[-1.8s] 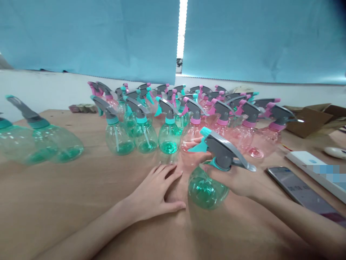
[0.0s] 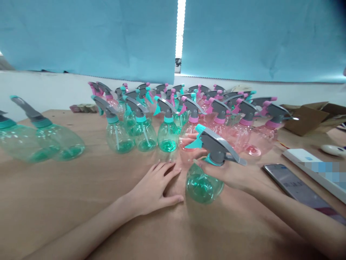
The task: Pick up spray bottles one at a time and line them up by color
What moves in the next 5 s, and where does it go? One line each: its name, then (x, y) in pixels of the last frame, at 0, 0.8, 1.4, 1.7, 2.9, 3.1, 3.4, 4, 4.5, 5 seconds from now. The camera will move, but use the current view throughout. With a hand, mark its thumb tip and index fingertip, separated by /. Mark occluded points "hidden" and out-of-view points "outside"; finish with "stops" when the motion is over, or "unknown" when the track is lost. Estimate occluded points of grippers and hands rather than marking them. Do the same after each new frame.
left hand: (183, 201)/(182, 170) (184, 191)/(187, 168) stops

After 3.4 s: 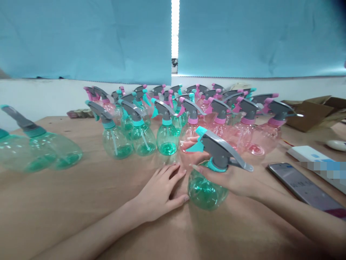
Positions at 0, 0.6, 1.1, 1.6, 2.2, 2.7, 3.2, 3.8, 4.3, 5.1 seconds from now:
green spray bottle with grey trigger head: (211, 176) (211, 176) (215, 174) (213, 173) (191, 179) (102, 198) (75, 159) (83, 146) (83, 140) (83, 140)
green spray bottle with grey trigger head: (114, 135) (114, 135) (114, 135) (114, 135) (114, 135) (114, 135) (114, 135) (113, 141) (109, 154) (192, 193)
left hand: (187, 198)/(187, 173) (187, 199)/(187, 173) (187, 199)/(187, 172) (187, 199)/(186, 173) (189, 221)/(180, 172) (112, 212)/(106, 185) (76, 167)/(66, 156) (85, 152)/(73, 144) (79, 167)/(75, 152) (200, 237)/(187, 175)
right hand: (195, 163)/(191, 162) (197, 164)/(197, 170) (204, 160)/(201, 163) (202, 161)/(193, 161) (176, 169)/(168, 162) (62, 215)/(76, 162) (88, 132)/(97, 115) (96, 126)/(104, 127) (88, 138)/(101, 140) (180, 204)/(178, 162)

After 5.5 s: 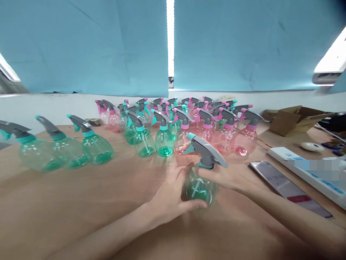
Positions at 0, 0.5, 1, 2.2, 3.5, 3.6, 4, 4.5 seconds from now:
green spray bottle with grey trigger head: (202, 177) (203, 169) stops
left hand: (207, 209)/(197, 166) (182, 184)/(181, 164) (179, 181)/(179, 164) (179, 183)/(181, 168) stops
right hand: (200, 167)/(185, 157) (199, 160)/(188, 151) (201, 161)/(203, 156) (193, 157)/(190, 157) (194, 160)/(180, 148) (195, 160)/(181, 149) (198, 158)/(193, 156) (194, 159)/(178, 144)

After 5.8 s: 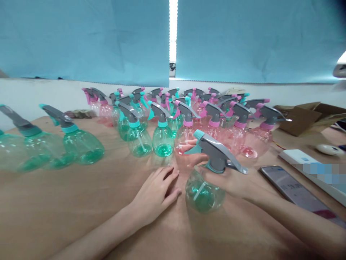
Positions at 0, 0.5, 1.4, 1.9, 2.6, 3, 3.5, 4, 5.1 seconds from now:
right hand: (201, 168)/(181, 152) (202, 168)/(182, 151) (206, 169)/(203, 169) (201, 169)/(189, 163) (199, 165)/(189, 169) (199, 165)/(194, 170) (200, 167)/(196, 166) (204, 168)/(198, 168) (199, 167)/(186, 145)

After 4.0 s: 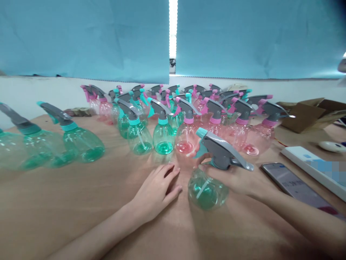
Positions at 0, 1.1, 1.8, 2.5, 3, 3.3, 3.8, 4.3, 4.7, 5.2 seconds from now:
green spray bottle with grey trigger head: (212, 177) (211, 175) (211, 176) (215, 177) (212, 177) (208, 176) (144, 183) (106, 153) (108, 143) (108, 139)
green spray bottle with grey trigger head: (139, 131) (139, 131) (139, 131) (139, 131) (139, 131) (139, 131) (139, 131) (139, 131) (139, 135) (138, 140)
left hand: (180, 186)/(182, 172) (180, 187)/(182, 172) (180, 187)/(182, 171) (180, 187)/(181, 172) (179, 186)/(181, 172) (179, 189)/(183, 175) (149, 204)/(139, 171) (106, 165)/(96, 150) (111, 151)/(98, 140) (113, 146)/(98, 132)
right hand: (205, 165)/(199, 166) (200, 164)/(187, 142) (201, 165)/(187, 144) (209, 164)/(204, 161) (201, 163)/(190, 145) (197, 162)/(187, 154) (109, 182)/(116, 148) (99, 139)/(111, 122) (120, 118)/(133, 108) (120, 119)/(131, 123)

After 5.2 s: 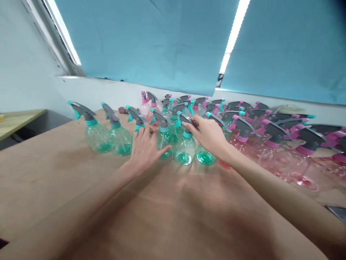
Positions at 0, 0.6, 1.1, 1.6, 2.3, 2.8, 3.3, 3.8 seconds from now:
green spray bottle with grey trigger head: (185, 143) (206, 179) (262, 202) (270, 198) (269, 197) (264, 197) stops
left hand: (171, 145)/(160, 131) (217, 212)/(206, 171) unknown
right hand: (186, 124)/(190, 128) (214, 166)/(237, 179) (279, 195)/(273, 169) (295, 185)/(305, 192) (278, 179)/(264, 168) (258, 182)/(248, 154) (265, 182)/(248, 164) (270, 182)/(269, 180)

